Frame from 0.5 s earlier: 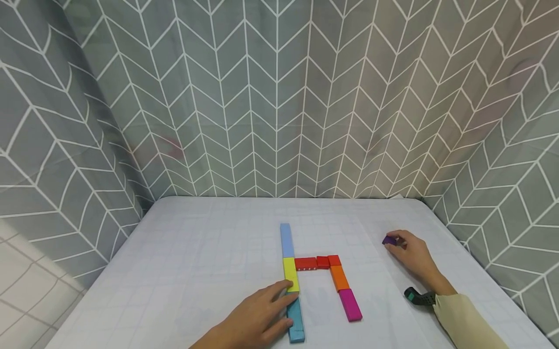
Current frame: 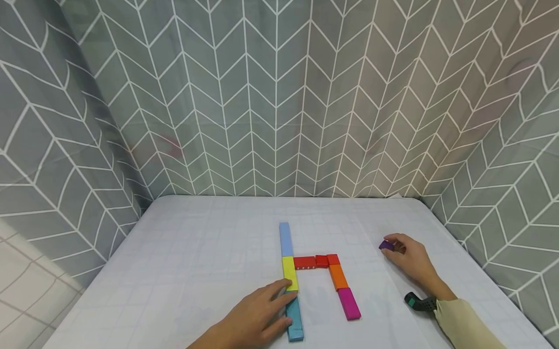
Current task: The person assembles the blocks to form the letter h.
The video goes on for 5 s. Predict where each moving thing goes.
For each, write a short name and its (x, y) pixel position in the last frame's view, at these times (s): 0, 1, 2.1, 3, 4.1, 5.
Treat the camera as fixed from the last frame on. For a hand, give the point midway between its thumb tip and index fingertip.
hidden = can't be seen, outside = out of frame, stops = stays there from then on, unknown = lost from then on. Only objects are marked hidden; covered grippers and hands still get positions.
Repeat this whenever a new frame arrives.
small purple block: (387, 245) (381, 249) (369, 265) (363, 282) (361, 317) (358, 328)
right hand: (386, 248) (380, 252) (365, 269) (358, 286) (357, 322) (352, 329)

